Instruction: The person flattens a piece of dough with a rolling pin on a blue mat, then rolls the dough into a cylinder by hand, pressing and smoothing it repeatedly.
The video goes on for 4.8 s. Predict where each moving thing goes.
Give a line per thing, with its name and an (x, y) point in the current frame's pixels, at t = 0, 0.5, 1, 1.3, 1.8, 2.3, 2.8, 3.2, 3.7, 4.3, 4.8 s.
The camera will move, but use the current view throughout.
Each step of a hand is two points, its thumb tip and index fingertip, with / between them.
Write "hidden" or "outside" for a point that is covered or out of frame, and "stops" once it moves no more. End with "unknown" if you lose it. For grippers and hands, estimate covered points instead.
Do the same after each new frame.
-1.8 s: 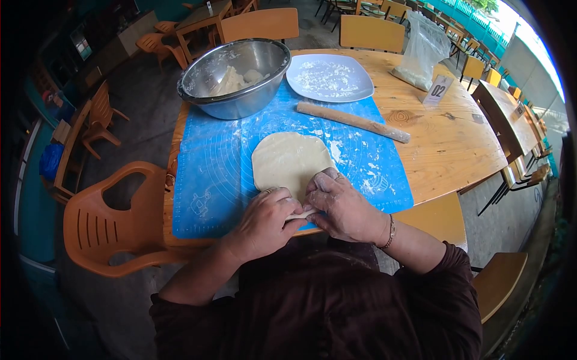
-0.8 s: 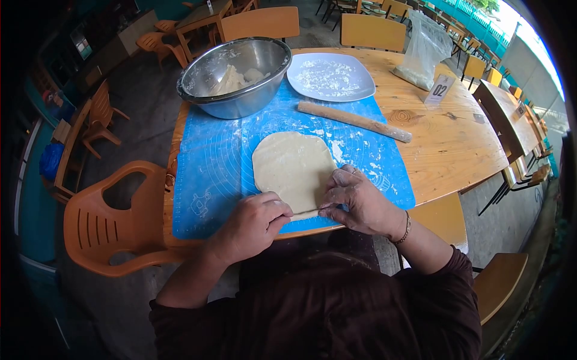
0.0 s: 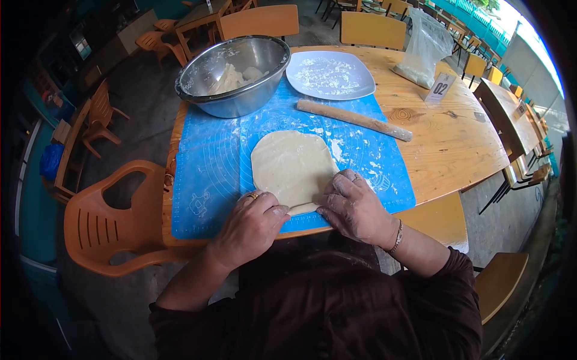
left hand: (287, 219)/(287, 211) (295, 216)/(298, 206) (293, 211)/(298, 200) (292, 210)/(296, 197) (287, 211)/(289, 198) (293, 206)/(301, 193) (301, 208)/(304, 195) (298, 207)/(297, 200) (295, 207)/(294, 193) (291, 211)/(289, 200) (294, 210)/(287, 205)
right hand: (323, 213)/(320, 201) (323, 210)/(322, 200) (319, 208)/(313, 193) (321, 203)/(315, 189) (329, 201)/(320, 186) (338, 197)/(334, 184) (328, 200)/(322, 183) (313, 206)/(313, 196) (310, 210)/(307, 197) stops

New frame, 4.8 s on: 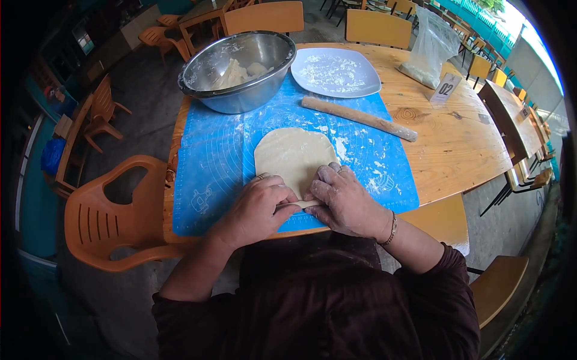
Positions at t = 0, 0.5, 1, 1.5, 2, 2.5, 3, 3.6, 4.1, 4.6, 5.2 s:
left hand: (297, 208)/(290, 203) (302, 208)/(299, 197) (300, 207)/(299, 200) (301, 204)/(301, 194) (302, 208)/(301, 198) (293, 209)/(291, 198) (290, 207)/(292, 197) (293, 197)/(294, 188) (290, 195)/(292, 188) (292, 204)/(293, 190) (280, 209)/(281, 194)
right hand: (313, 208)/(312, 197) (312, 210)/(313, 196) (313, 206)/(310, 187) (326, 202)/(320, 185) (320, 207)/(322, 195) (321, 209)/(319, 196) (328, 202)/(330, 190) (323, 197)/(322, 182) (316, 225)/(310, 190) (329, 196)/(324, 180) (333, 200)/(330, 184)

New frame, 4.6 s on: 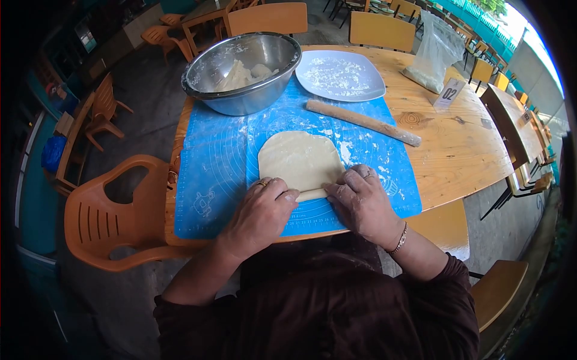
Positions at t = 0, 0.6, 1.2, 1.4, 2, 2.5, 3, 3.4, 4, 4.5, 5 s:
left hand: (296, 209)/(298, 194) (284, 213)/(285, 198) (302, 200)/(304, 190) (303, 194)/(303, 185) (307, 201)/(302, 189) (289, 204)/(286, 197) (297, 207)/(295, 187) (289, 205)/(287, 193) (294, 204)/(288, 196) (293, 203)/(286, 189) (292, 201)/(292, 192)
right hand: (333, 201)/(328, 185) (337, 205)/(334, 189) (348, 196)/(365, 154) (344, 182)/(355, 152) (348, 198)/(343, 181) (338, 194)/(338, 184) (349, 181)/(354, 153) (315, 210)/(302, 193) (330, 204)/(324, 192) (322, 205)/(310, 190) (325, 204)/(316, 192)

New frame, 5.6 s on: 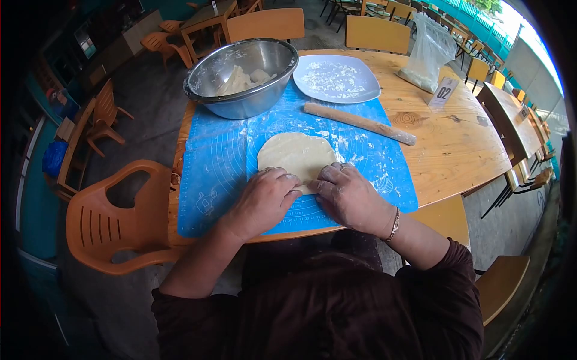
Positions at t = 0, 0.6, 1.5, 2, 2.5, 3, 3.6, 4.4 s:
left hand: (298, 193)/(297, 185) (286, 205)/(283, 195) (297, 203)/(298, 195) (296, 198)/(296, 191) (318, 237)/(301, 189) (324, 225)/(292, 169) (322, 221)/(295, 163) (297, 201)/(281, 161)
right hand: (324, 197)/(317, 187) (328, 197)/(327, 183) (323, 200)/(319, 189) (320, 195)/(319, 185) (316, 229)/(316, 187) (317, 195)/(318, 160) (315, 192)/(316, 159) (305, 195)/(314, 154)

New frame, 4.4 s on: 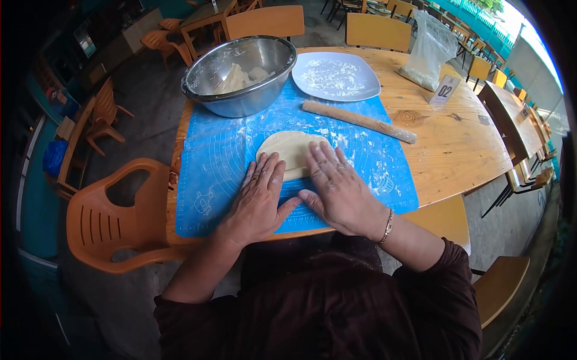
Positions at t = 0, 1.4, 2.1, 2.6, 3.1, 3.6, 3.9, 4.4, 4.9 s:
left hand: (295, 200)/(279, 161) (303, 189)/(304, 180) (304, 190)/(303, 179) (305, 194)/(304, 183) (300, 185)/(299, 178) (298, 181)/(294, 178) (300, 183)/(298, 176) (297, 178)/(301, 165) (294, 174)/(301, 162)
right hand: (303, 195)/(312, 153) (315, 189)/(312, 179) (316, 192)/(313, 179) (319, 195)/(316, 181) (316, 187)/(313, 178) (314, 188)/(306, 177) (314, 178)/(311, 170) (314, 176)/(308, 163) (316, 170)/(309, 155)

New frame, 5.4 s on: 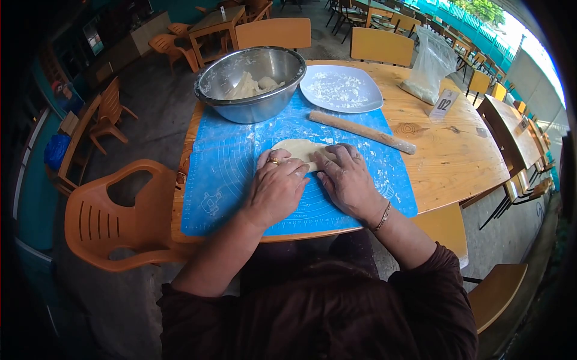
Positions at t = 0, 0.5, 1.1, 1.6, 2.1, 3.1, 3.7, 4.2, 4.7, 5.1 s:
pale piece of dough: (304, 156) (302, 152) (297, 147) (294, 146) (289, 145) (288, 141) (294, 151) (312, 174) (306, 171) (296, 171)
left hand: (304, 181)/(308, 166) (300, 179)/(295, 149) (303, 187)/(290, 148) (305, 188)/(287, 146) (306, 190)/(282, 145) (306, 183)/(276, 140) (289, 159)/(290, 131) (303, 185)/(302, 172) (298, 183)/(300, 163) (297, 184)/(295, 168)
right hand: (323, 175)/(318, 155) (311, 173)/(313, 148) (304, 173)/(304, 144) (306, 169)/(301, 142) (300, 172)/(292, 143) (299, 154)/(291, 133) (309, 158)/(298, 148) (329, 161)/(329, 162) (337, 166)/(327, 155) (314, 176)/(302, 166)

